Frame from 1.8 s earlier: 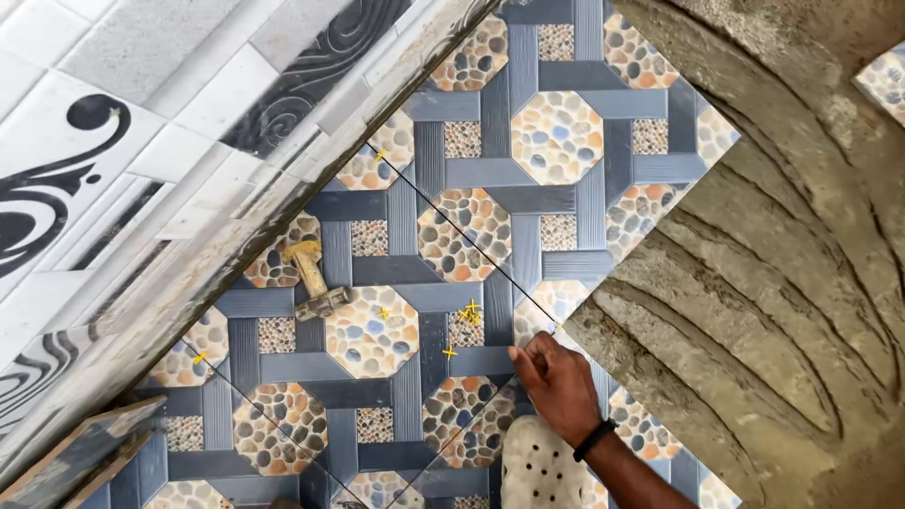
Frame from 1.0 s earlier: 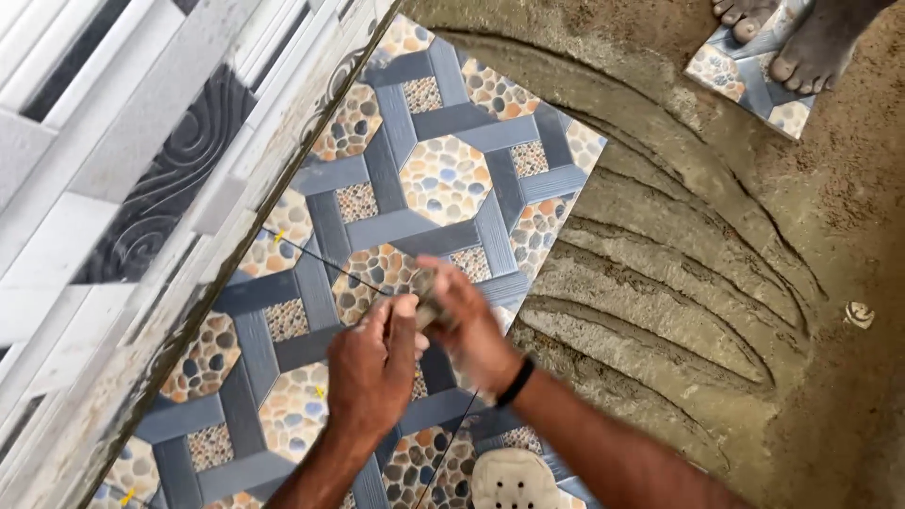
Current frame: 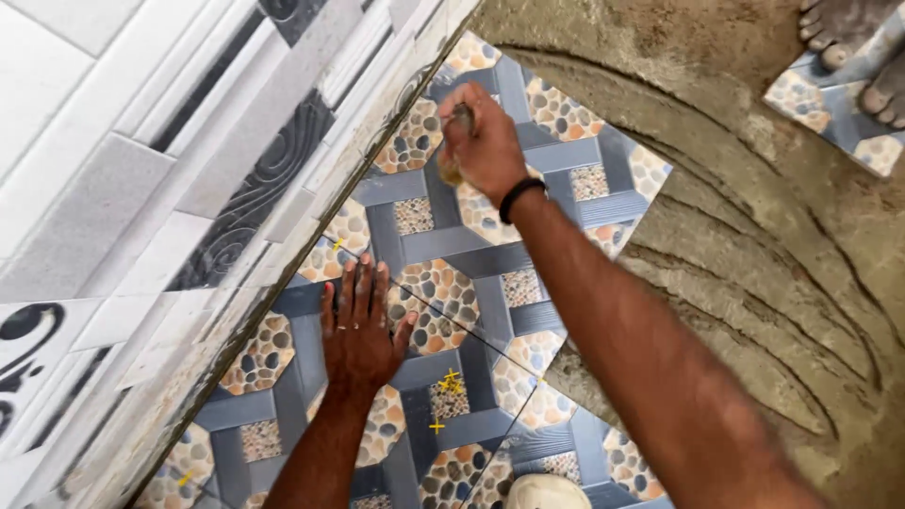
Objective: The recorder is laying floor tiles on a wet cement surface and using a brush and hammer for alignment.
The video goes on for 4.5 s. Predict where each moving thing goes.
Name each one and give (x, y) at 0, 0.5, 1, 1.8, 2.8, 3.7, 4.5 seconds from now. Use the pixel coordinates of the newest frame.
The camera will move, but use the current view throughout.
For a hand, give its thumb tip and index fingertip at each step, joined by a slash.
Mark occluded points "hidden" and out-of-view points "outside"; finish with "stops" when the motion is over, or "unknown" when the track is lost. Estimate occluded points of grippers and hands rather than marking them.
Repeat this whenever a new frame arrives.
small hammer with yellowish wooden handle: (455, 141) (425, 201) (500, 196) (523, 188) (424, 200) (573, 213) (538, 173)
right hand: (448, 122)/(446, 117) (417, 201)/(411, 197) (491, 192)/(489, 188) (513, 179)/(514, 168) (410, 193)/(404, 187) (561, 195)/(564, 191) (548, 138)/(544, 140)

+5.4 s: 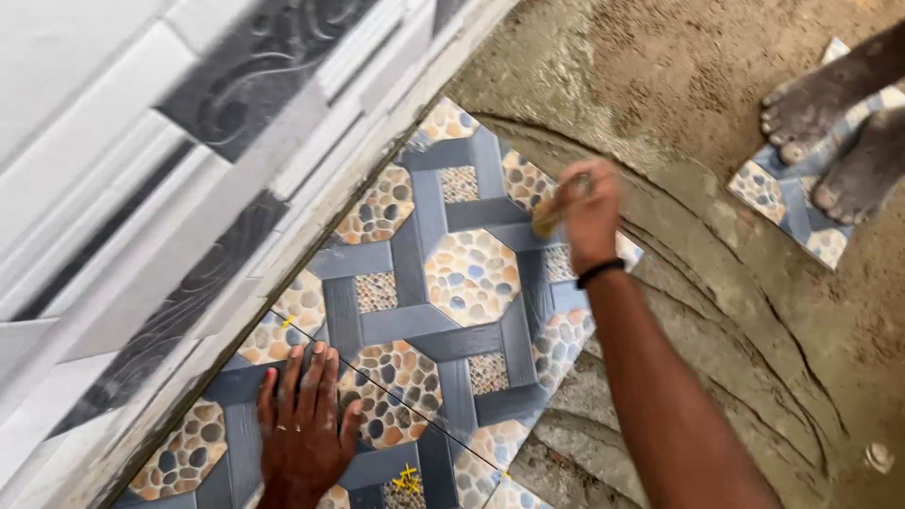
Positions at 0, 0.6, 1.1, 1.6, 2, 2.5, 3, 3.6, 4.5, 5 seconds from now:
small hammer with yellowish wooden handle: (563, 202) (503, 231) (427, 302) (448, 316) (426, 304) (391, 320) stops
blue pebble-pattern floor tile: outside outside outside outside outside outside outside (747, 466) (718, 458) (730, 463)
left hand: (353, 398)/(328, 352) (350, 406)/(323, 362) (348, 428)/(317, 373) (351, 423)/(324, 370) (344, 409)/(327, 364) (657, 469)/(608, 364) outside (662, 413)/(619, 361) (627, 376)/(588, 352) (637, 381)/(587, 371)
right hand: (565, 179)/(567, 175) (511, 215)/(500, 220) (413, 338)/(411, 335) (435, 364)/(427, 350) (403, 374)/(393, 341) (774, 439)/(756, 437) outside outside (870, 487)/(850, 506) (861, 475)/(835, 506)

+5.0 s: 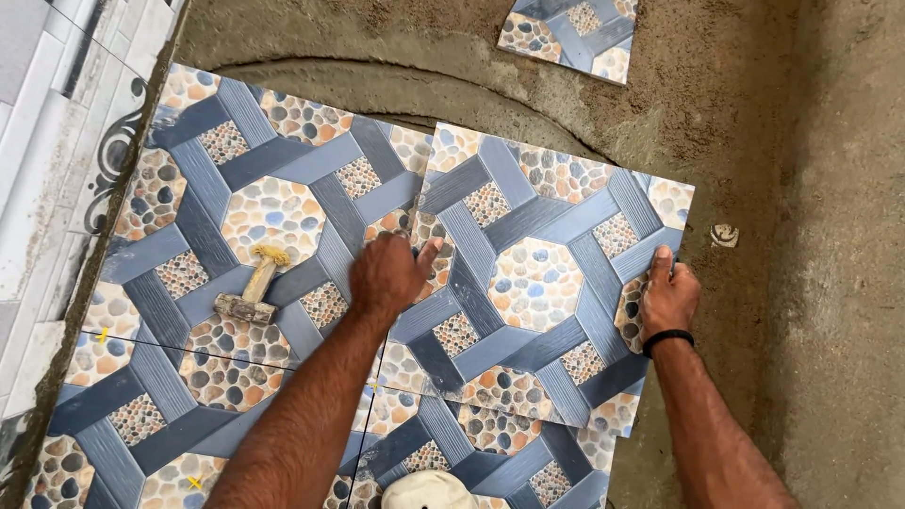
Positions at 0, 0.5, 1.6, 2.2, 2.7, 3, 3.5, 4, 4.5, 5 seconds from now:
small hammer with yellowish wooden handle: (256, 287) (256, 287) (256, 287) (409, 341) (570, 240) (547, 228) (467, 265) (437, 292) (440, 334) (500, 273)
left hand: (439, 249)/(405, 259) (403, 280)/(415, 217) (334, 256)/(308, 223) (415, 337)/(423, 334) (401, 339)/(423, 260) (402, 345)/(418, 255) (402, 348)/(419, 247) (401, 344)/(421, 246) (395, 346)/(419, 238) (386, 342)/(414, 223)
right hand: (663, 248)/(654, 282) (651, 253)/(654, 290) (547, 316)/(538, 308) (423, 380)/(429, 324) (584, 226)/(588, 227) (553, 210)/(554, 206) (458, 266)/(456, 256) (431, 306)/(428, 300) (437, 319)/(439, 302) (496, 244)/(496, 241)

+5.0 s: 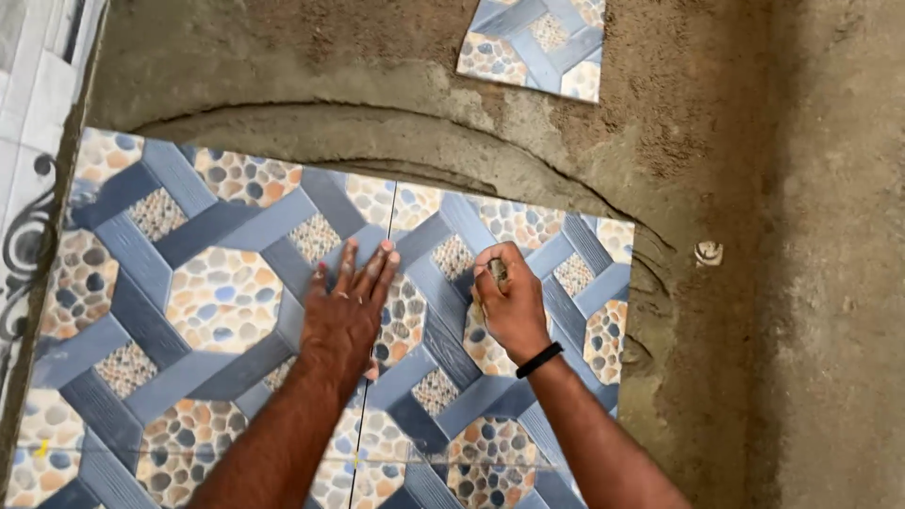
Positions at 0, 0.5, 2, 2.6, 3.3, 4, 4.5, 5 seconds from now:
small hammer with yellowish wooden handle: (492, 280) (504, 265) outside (598, 504) (584, 501) outside outside outside
left hand: (374, 383)/(393, 252) (348, 345)/(388, 243) (392, 355)/(401, 229) (495, 495)/(532, 449) (489, 483)/(524, 442) (479, 479)/(513, 441) (477, 471)/(509, 432) (477, 472)/(510, 434)
right hand: (483, 268)/(483, 266) (491, 254)/(490, 255) (553, 483)/(552, 482) (591, 500)/(583, 506) (579, 484)/(576, 492) outside outside outside/(614, 504)

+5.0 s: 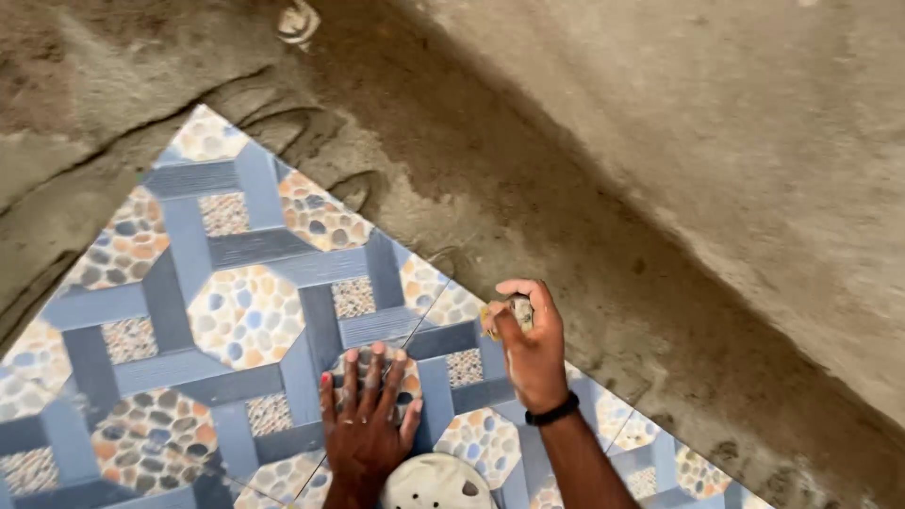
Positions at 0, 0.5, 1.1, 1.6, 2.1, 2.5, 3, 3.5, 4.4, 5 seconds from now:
small hammer with yellowish wooden handle: (509, 314) (548, 355) (596, 369) (632, 392) (597, 426) (571, 508) outside outside (515, 384) (531, 368)
left hand: (413, 389)/(395, 346) (421, 389)/(404, 347) (435, 389)/(444, 314) (424, 391)/(468, 300) (426, 384)/(467, 297) (423, 377)/(465, 290) (439, 349)/(485, 285) (453, 353)/(481, 295) (436, 381)/(477, 299) (428, 343)/(410, 284)
right hand: (490, 296)/(493, 286) (537, 340)/(539, 334) (583, 359)/(588, 349) (609, 379)/(614, 370) (582, 413)/(584, 409) (554, 501)/(560, 485) outside outside (504, 376)/(509, 363) (518, 380)/(514, 364)

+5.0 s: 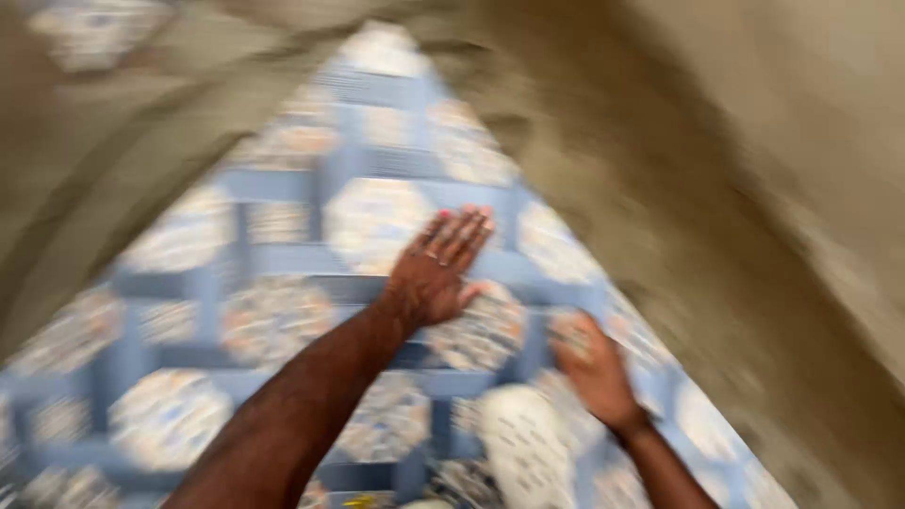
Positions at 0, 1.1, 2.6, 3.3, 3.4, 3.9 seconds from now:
small hammer with yellowish wooden handle: (573, 339) (327, 178) (313, 236) (288, 183) (284, 176) (285, 193)
left hand: (482, 284)/(483, 224) (291, 219)/(208, 195) (310, 281)/(222, 191) (308, 284)/(210, 190) (305, 288)/(214, 193) (285, 292)/(194, 212)
right hand: (557, 347)/(556, 331) (311, 171)/(312, 165) (299, 244)/(299, 230) (273, 184)/(266, 171) (273, 188)/(266, 173) (270, 197)/(262, 185)

